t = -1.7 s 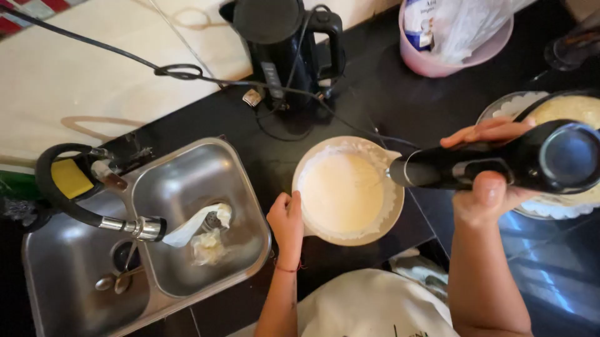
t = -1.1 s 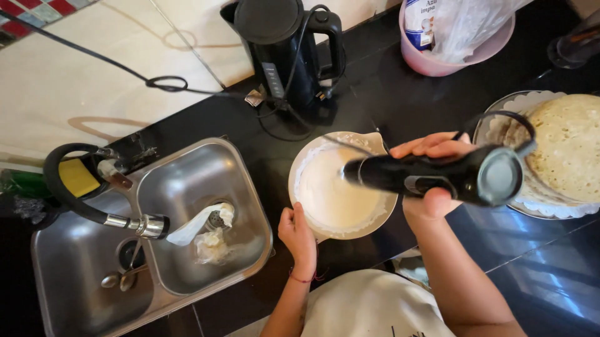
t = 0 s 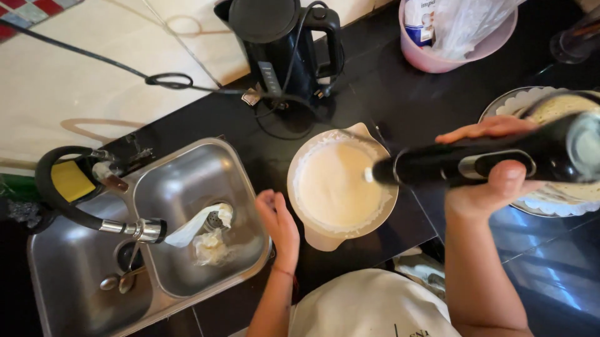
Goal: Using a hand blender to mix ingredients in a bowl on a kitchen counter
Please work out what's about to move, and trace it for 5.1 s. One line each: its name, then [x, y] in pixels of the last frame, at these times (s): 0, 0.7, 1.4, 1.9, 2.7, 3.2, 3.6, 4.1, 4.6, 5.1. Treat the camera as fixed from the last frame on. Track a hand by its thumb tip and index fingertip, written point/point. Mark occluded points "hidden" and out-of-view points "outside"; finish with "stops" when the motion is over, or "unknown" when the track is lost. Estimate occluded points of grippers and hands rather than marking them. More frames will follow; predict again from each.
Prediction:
black hand blender with whisk: [478, 161] [450, 150] [476, 153] [479, 158] [484, 157] [487, 159] [490, 158] [489, 159] [492, 159] [495, 161]
left hand: [276, 196]/[273, 192] [288, 170]/[286, 157] [286, 185]/[284, 171] [298, 182]/[290, 161] [301, 181]/[293, 159] [303, 181]/[295, 160] stops
right hand: [510, 169]/[491, 133] [478, 141]/[453, 131] [475, 148]/[488, 122] [481, 154]/[487, 132] [491, 151]/[487, 133] [492, 152]/[492, 134] [496, 156]/[497, 134] [497, 154]/[502, 132] [503, 158]/[501, 134] [506, 158]/[501, 137]

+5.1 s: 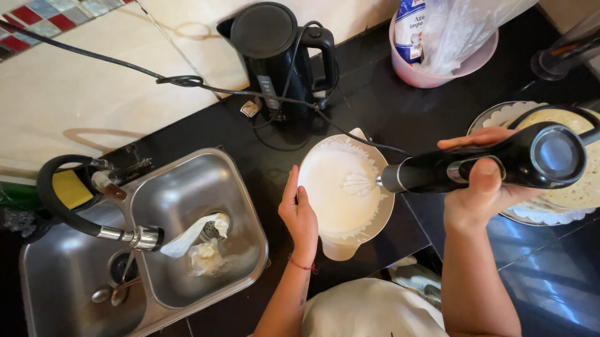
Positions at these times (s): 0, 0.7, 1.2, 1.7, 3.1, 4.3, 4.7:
black hand blender with whisk: [475, 167] [479, 170] [465, 174] [460, 184] [460, 191] [470, 185] [470, 190]
right hand: [484, 164]/[481, 145] [491, 169]/[487, 148] [490, 169]/[472, 153] [494, 208]/[485, 160] [453, 201]/[452, 170] [474, 191]/[470, 161] [476, 196]/[467, 169]

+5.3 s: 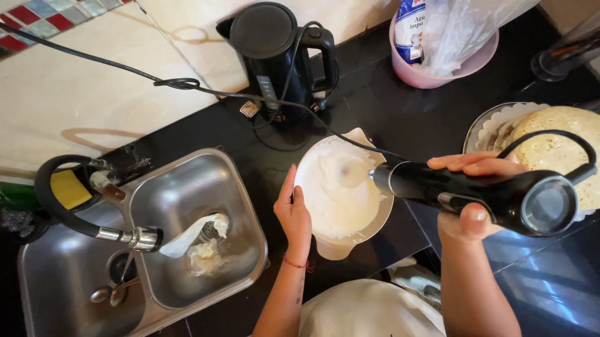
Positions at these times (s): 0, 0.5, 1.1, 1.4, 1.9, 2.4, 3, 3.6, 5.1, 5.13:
black hand blender with whisk: [464, 191] [473, 195] [464, 201] [468, 196] [474, 189] [478, 187] [479, 190] [473, 198] stops
right hand: [474, 207]/[475, 166] [477, 204]/[471, 173] [471, 207]/[457, 178] [470, 203]/[462, 173] [478, 196]/[473, 166] [485, 197]/[482, 164] [485, 198]/[482, 166] [490, 204]/[473, 173] [486, 198]/[474, 172] [485, 198]/[473, 172]

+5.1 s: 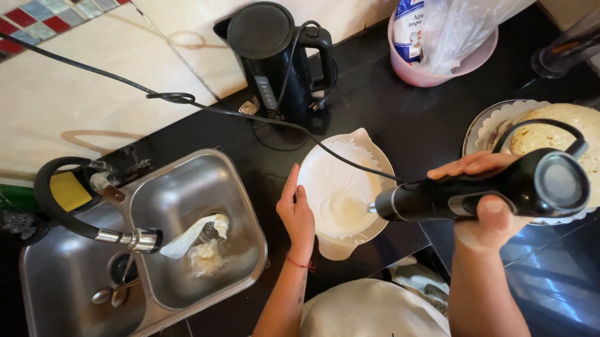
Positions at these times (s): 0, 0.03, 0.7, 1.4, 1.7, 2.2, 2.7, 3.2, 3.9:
right hand: [484, 197]/[472, 172] [483, 198]/[472, 171] [484, 201]/[482, 165] [489, 207]/[490, 166] [486, 198]/[485, 166] [503, 198]/[480, 170] [483, 198]/[480, 166] [485, 200]/[487, 163] [492, 208]/[470, 175]

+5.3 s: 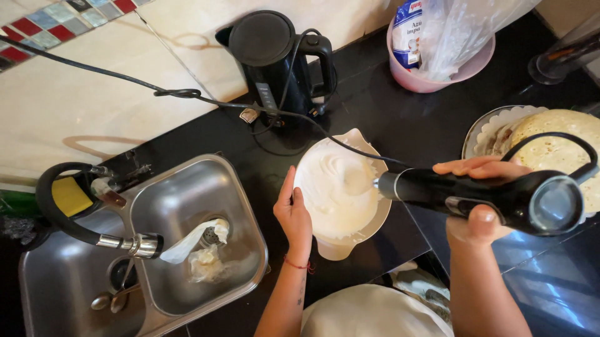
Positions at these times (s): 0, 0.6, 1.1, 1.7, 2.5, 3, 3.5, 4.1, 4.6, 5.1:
black hand blender with whisk: [472, 194] [471, 195] [463, 193] [469, 194] [471, 194] [470, 194] [459, 197] [461, 190] [459, 196] [462, 190]
right hand: [479, 209]/[478, 171] [480, 209]/[479, 173] [477, 213]/[476, 169] [473, 206]/[472, 172] [475, 203]/[472, 171] [474, 205]/[470, 172] [470, 204]/[461, 174] [475, 207]/[474, 169] [474, 206]/[466, 174] [471, 202]/[469, 169]

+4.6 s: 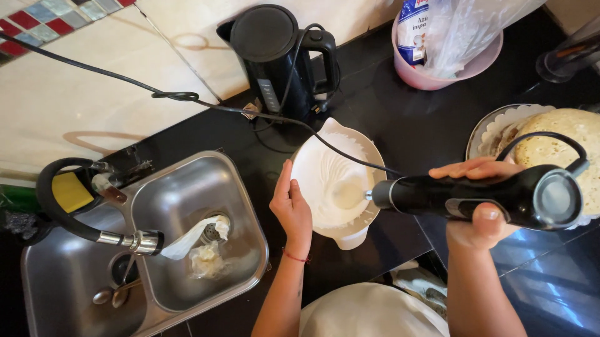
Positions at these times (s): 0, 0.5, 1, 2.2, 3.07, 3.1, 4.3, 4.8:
black hand blender with whisk: [467, 197] [469, 191] [467, 190] [463, 191] [471, 189] [471, 189] [461, 200] [466, 183]
right hand: [483, 208]/[474, 174] [479, 203]/[477, 169] [477, 207]/[477, 168] [473, 202]/[468, 170] [486, 206]/[486, 167] [486, 207]/[487, 167] [475, 207]/[462, 175] [477, 196]/[479, 159]

